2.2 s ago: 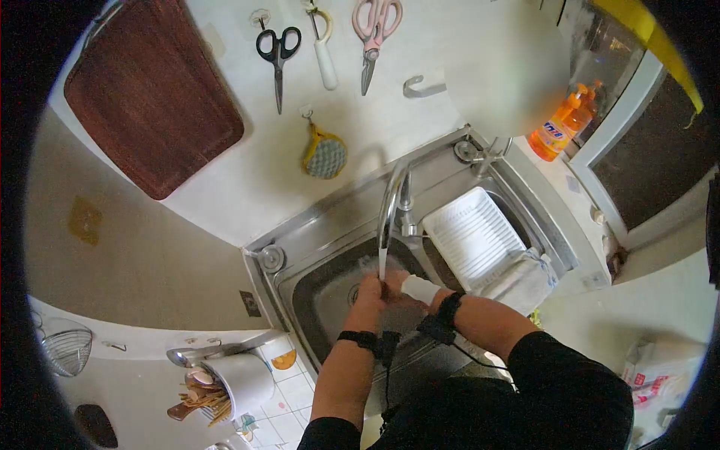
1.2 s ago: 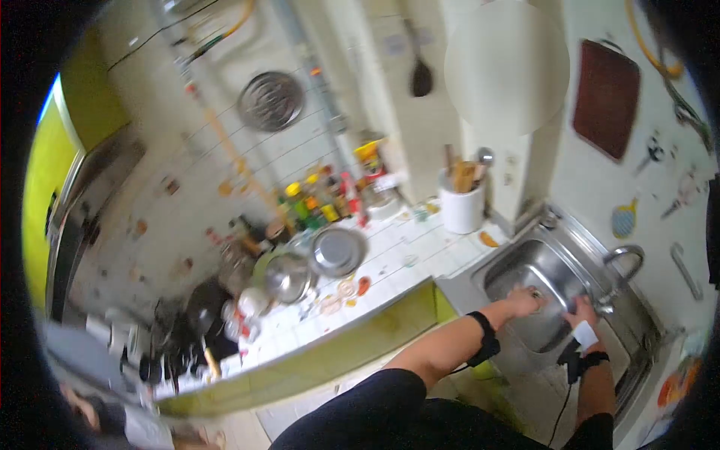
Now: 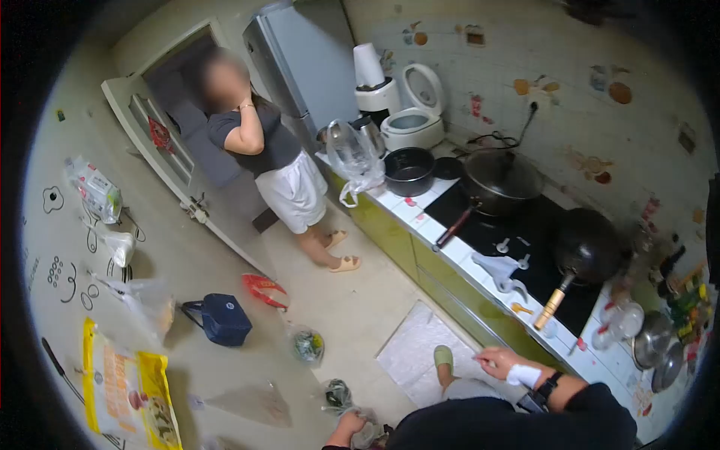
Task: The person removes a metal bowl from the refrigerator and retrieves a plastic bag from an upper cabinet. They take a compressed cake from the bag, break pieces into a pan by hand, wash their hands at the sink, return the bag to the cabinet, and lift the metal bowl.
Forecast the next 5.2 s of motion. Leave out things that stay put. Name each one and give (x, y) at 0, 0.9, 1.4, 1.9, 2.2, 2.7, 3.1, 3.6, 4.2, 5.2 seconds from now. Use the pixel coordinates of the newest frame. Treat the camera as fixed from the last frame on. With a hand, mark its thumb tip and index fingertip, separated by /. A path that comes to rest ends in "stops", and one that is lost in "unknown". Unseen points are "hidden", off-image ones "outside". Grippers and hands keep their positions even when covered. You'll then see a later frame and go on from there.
clear plastic bag with dark compressed cake: (354, 152) (354, 152) (354, 152) (355, 141) (356, 137) (327, 119) (342, 117) (320, 132) (328, 141) (319, 147)
white plastic bag with red print: (358, 189) (358, 189) (358, 189) (358, 171) (358, 159) (353, 150) (348, 143) (343, 133) stops
left hand: (368, 415)/(361, 412) (300, 263)/(302, 255) (340, 180)/(341, 159) (363, 168)/(369, 158) (360, 139)/(367, 141) (327, 115)/(337, 116) (313, 153)/(321, 138) (328, 139)/(336, 133) (327, 138)/(333, 135) (335, 149)/(344, 154)
right hand: (482, 365)/(475, 359) (375, 239)/(371, 232) (364, 200)/(377, 189) (339, 161)/(347, 146) (346, 160)/(362, 144) (329, 144)/(344, 136) (340, 138)/(354, 133) (325, 143)/(327, 133) (348, 140)/(345, 146) (319, 153)/(314, 148)

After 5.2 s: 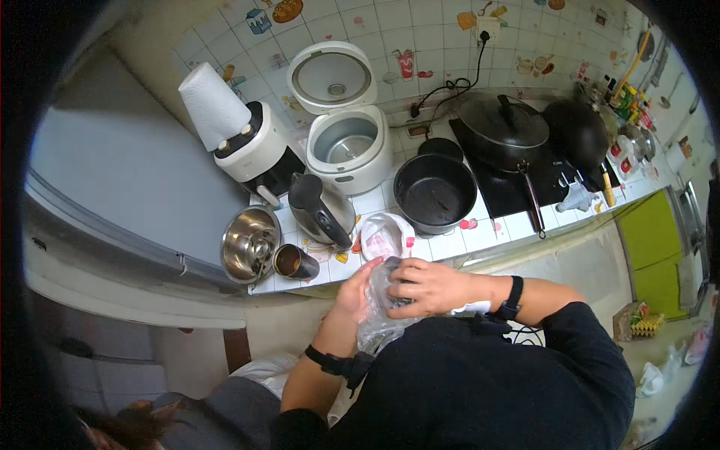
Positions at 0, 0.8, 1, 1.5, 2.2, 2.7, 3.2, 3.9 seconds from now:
clear plastic bag with dark compressed cake: (385, 299) (397, 281) (397, 290) (419, 259) hidden hidden hidden hidden
white plastic bag with red print: (385, 236) (385, 236) (399, 249) (400, 244) (418, 262) (418, 120) outside hidden
left hand: (371, 271)/(389, 261) (386, 261)/(382, 250) (384, 257)/(379, 249) (404, 275)/(387, 260) (435, 268)/(430, 228) (419, 175)/(399, 140) (438, 50)/outside (82, 210)/(82, 190)
right hand: (414, 307)/(394, 312) (425, 272)/(419, 261) (421, 283)/(426, 267) (425, 241)/(414, 232) (442, 243)/(443, 225) (482, 239)/(435, 158) (442, 73)/outside unknown

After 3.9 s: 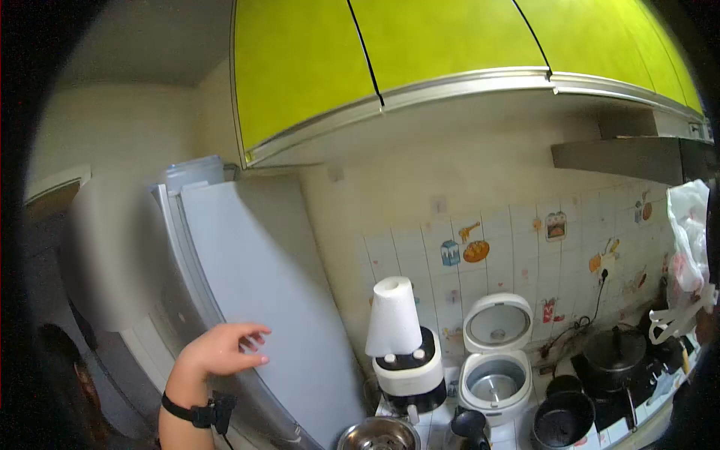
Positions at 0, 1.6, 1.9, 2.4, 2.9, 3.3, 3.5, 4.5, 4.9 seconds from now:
white plastic bag with red print: (689, 247) hidden hidden (624, 306) (582, 311) (526, 330) (495, 342) (337, 74) (355, 84)
lime green cabinet door: (302, 70) (302, 70) (302, 70) (295, 60) (188, 76) stops

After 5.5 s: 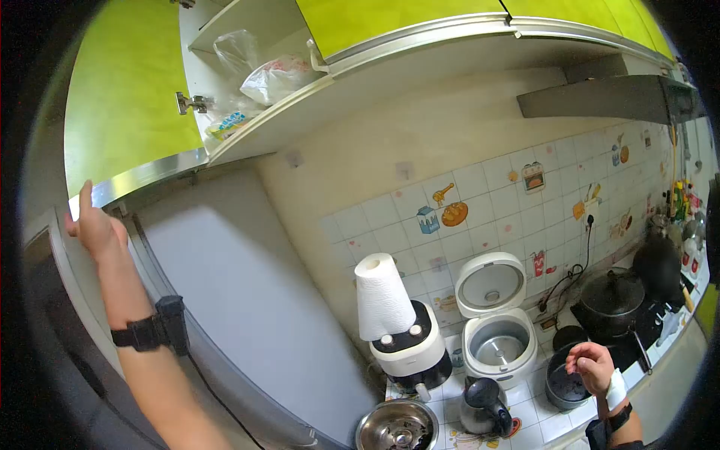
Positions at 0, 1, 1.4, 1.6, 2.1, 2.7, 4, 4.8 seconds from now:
stainless steel bowl: (397, 429) (397, 429) (397, 429) (397, 429) (397, 429) (397, 429) outside hidden
metal ladle: hidden (407, 448) (407, 448) (407, 448) (407, 448) (407, 448) outside hidden
left hand: (87, 189)/(67, 215) (350, 136)/(309, 78) (360, 359)/(337, 296) (352, 400)/(341, 358) (276, 387)/(262, 358) outside outside outside
right hand: (580, 361)/(576, 351) (601, 417)/(597, 408) (561, 411)/(556, 403) (541, 409)/(536, 403) (516, 419)/(509, 413) (528, 432)/(529, 418) outside unknown

